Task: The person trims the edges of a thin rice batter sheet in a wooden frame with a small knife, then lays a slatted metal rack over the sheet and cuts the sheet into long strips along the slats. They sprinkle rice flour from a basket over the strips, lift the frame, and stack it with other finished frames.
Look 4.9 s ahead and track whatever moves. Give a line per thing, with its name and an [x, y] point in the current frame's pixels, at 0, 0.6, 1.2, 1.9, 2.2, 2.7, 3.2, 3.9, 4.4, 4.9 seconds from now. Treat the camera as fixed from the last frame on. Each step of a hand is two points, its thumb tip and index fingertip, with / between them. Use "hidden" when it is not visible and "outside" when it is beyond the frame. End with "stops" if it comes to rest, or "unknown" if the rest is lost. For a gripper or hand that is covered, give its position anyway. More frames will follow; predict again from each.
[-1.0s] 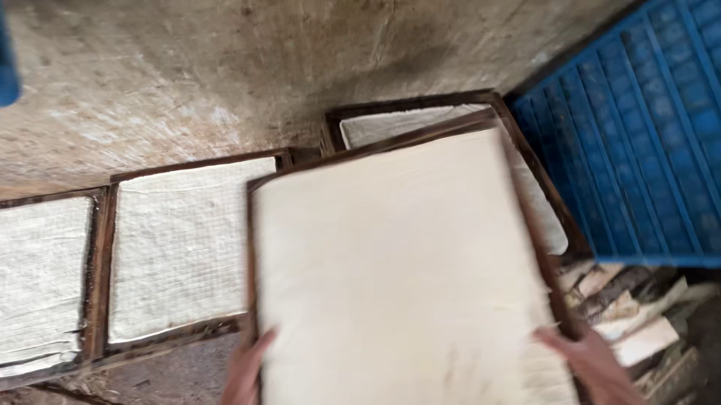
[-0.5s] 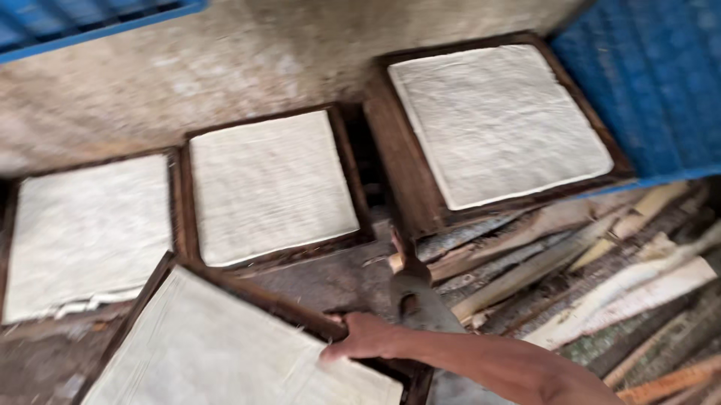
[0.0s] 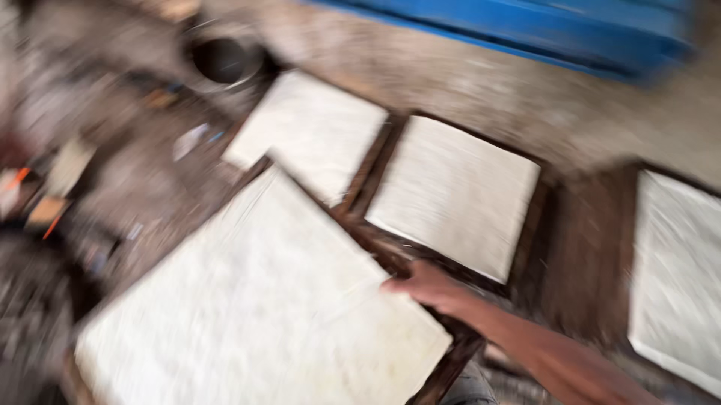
wooden frame with white rice sheet: [265, 315] outside outside outside outside outside stops
right hand: [383, 288]/[395, 282] [159, 305]/[188, 278] outside outside outside outside outside outside outside outside

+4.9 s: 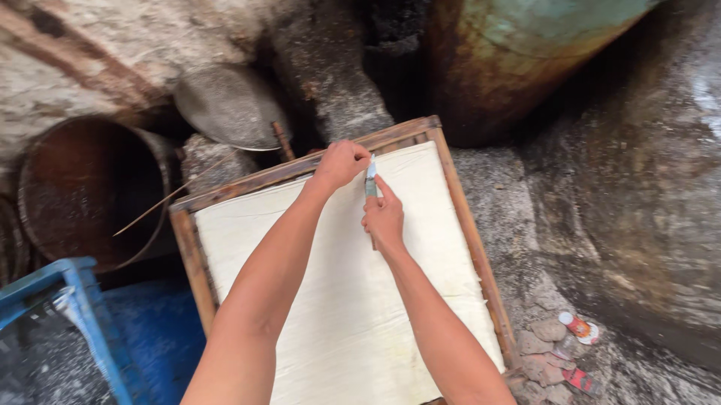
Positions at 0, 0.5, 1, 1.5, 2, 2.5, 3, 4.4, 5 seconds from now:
wooden frame with white rice sheet: [344, 290] [344, 290] [344, 290] [344, 290] [344, 290] [355, 282] [340, 272] stops
small knife with wooden handle: [371, 195] [237, 232] [301, 277] [496, 350] [413, 311] [319, 266] [214, 216] outside [305, 327]
left hand: [370, 159]/[372, 155] [235, 199]/[239, 193] [251, 185]/[237, 177] [425, 140]/[419, 136] [290, 292]/[256, 278] [264, 299]/[238, 294] [223, 225]/[211, 217] outside outside/[282, 397]
right hand: [370, 200]/[377, 174] [247, 237]/[251, 208] [314, 279]/[305, 254] [499, 361]/[494, 336] [459, 243]/[466, 227] [479, 214]/[486, 210] [248, 221]/[239, 205] outside [321, 325]/[310, 317]

